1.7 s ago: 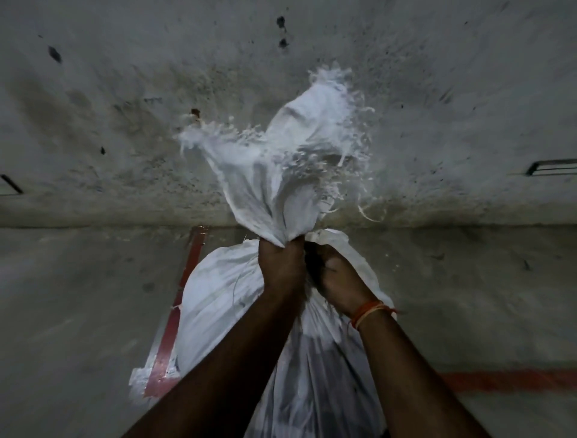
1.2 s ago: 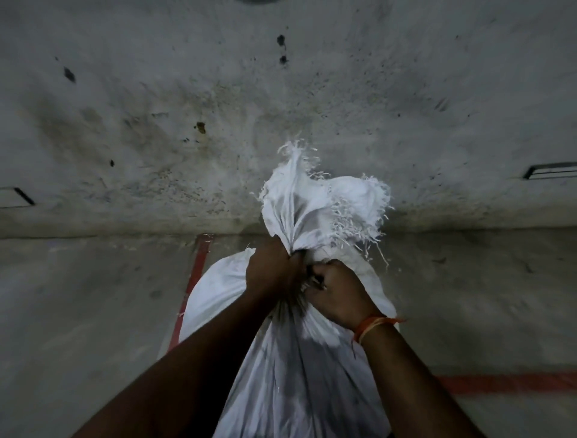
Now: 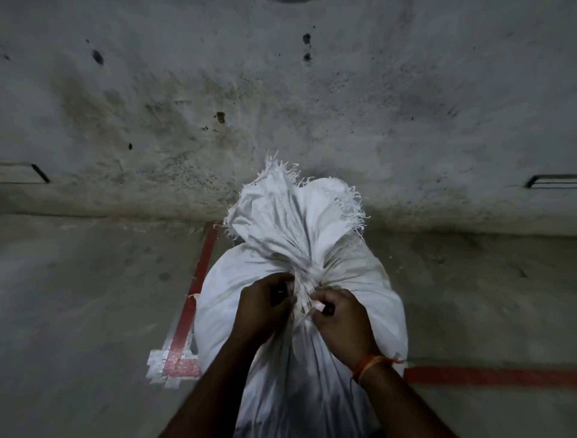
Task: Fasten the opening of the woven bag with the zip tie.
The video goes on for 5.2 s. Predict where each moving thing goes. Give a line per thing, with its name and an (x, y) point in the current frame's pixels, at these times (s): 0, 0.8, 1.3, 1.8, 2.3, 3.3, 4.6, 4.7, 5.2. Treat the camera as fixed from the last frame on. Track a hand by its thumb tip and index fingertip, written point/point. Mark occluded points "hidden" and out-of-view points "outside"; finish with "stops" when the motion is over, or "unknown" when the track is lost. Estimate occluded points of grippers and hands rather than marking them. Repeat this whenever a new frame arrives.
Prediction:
white zip tie: (314, 303) (315, 303) (316, 304) (318, 304) (319, 291) stops
left hand: (294, 300)/(294, 277) (290, 300)/(293, 297) (300, 300)/(300, 300) (304, 300)/(296, 296) (310, 292)/(307, 287) (308, 288)/(305, 291) (308, 285)/(311, 283) (310, 286)/(312, 284) (313, 282)/(307, 282)
right hand: (316, 309)/(309, 297) (326, 311)/(321, 291) (324, 309)/(315, 292) (322, 308)/(316, 292) (324, 296)/(322, 282) (324, 297)/(343, 298) (324, 295)/(340, 297) (322, 295)/(339, 298) (317, 294)/(341, 302)

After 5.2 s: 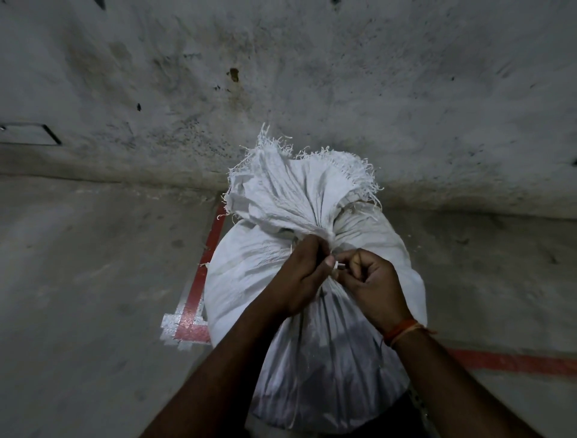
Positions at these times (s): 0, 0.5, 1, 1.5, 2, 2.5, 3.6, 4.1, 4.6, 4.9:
white zip tie: (336, 266) (326, 265) (323, 265) (321, 264) (325, 260) (323, 255) (316, 256) (316, 255) (324, 259) (323, 258)
left hand: (332, 258)/(324, 258) (319, 273)/(318, 257) (315, 265)/(311, 267) (311, 268)/(305, 272) (323, 263)/(319, 243) (322, 257)/(317, 240) (309, 258)/(312, 250) (310, 256)/(313, 249) (317, 263)/(323, 254) (318, 262)/(322, 253)
right hand: (334, 271)/(361, 281) (335, 270)/(348, 271) (332, 270)/(355, 277) (342, 288)/(353, 286) (331, 269)/(336, 279) (334, 257)/(334, 266) (338, 287)/(322, 283) (328, 278)/(323, 274) (340, 276)/(340, 282) (340, 275)/(342, 281)

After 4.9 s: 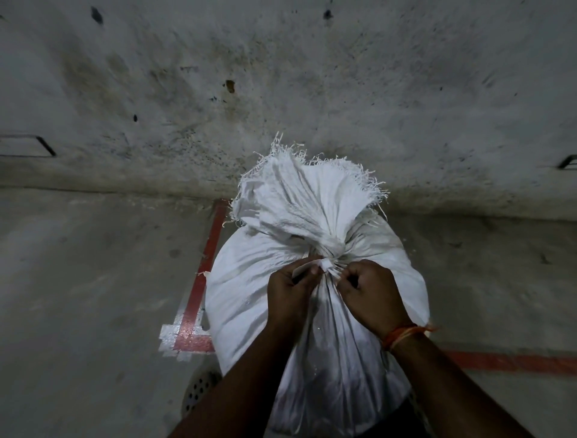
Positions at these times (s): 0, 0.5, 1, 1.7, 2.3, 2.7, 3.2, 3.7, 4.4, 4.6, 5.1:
white woven sack: (318, 303) (318, 303) (316, 299) (317, 300) (318, 301) (318, 299) (316, 299) (316, 301) (315, 298) (313, 297) (323, 277)
white zip tie: (323, 265) (322, 262) (324, 261) (323, 261) (324, 261) (325, 260) (322, 263) (327, 267) (331, 253) (356, 273) (356, 273)
left hand: (318, 268)/(322, 260) (316, 267)/(320, 256) (296, 247)/(321, 255) (325, 265)/(323, 255) (320, 264)/(312, 268) (307, 247)/(318, 256) (321, 262)/(316, 257) (319, 266)/(317, 264) (277, 238)/(278, 249) (289, 222)/(282, 224) (343, 184)/(340, 162)
right hand: (340, 280)/(343, 286) (327, 274)/(336, 281) (327, 273)/(335, 275) (336, 279)/(330, 275) (337, 277)/(333, 277) (335, 270)/(340, 276) (329, 271)/(336, 272) (323, 277)/(322, 260) (336, 260)/(337, 250) (338, 240)/(341, 233) (330, 193)/(332, 178)

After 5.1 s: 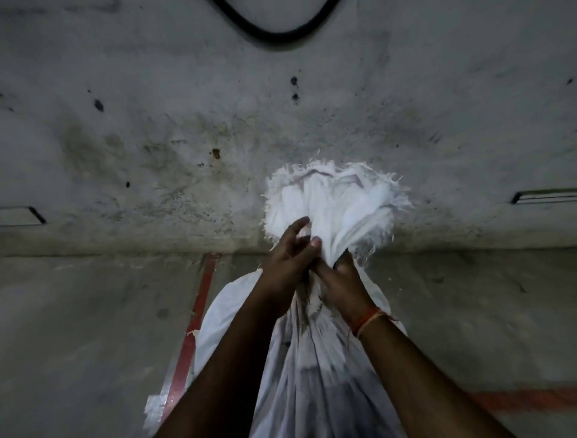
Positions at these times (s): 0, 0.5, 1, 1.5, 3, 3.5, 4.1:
white woven sack: (307, 330) (311, 309) (306, 321) (320, 332) (315, 362) (309, 364) (301, 365)
left hand: (317, 242)/(313, 223) (330, 224)/(297, 193) (296, 199)/(295, 204) (352, 265)/(299, 185) (307, 283)/(301, 270) (292, 277)/(286, 283) (280, 305)/(279, 301)
right hand: (306, 251)/(307, 237) (325, 206)/(316, 198) (340, 229)/(370, 176) (323, 233)/(319, 233) (316, 249)/(316, 256) (319, 283)/(317, 263) (294, 354)/(304, 294)

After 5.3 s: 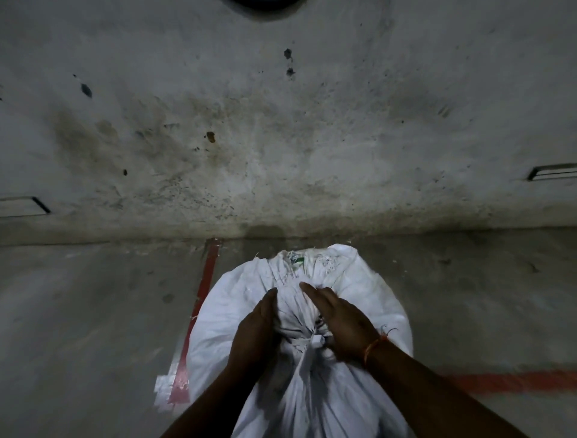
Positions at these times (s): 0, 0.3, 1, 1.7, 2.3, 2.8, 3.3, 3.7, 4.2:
white woven sack: (302, 348) (301, 331) (384, 5) hidden hidden hidden outside outside outside
white zip tie: (316, 341) (306, 280) hidden hidden hidden hidden hidden outside outside
left hand: (282, 320)/(272, 284) (273, 307)/(279, 277) outside unknown
right hand: (326, 337)/(305, 278) (322, 303)/(313, 270) outside unknown

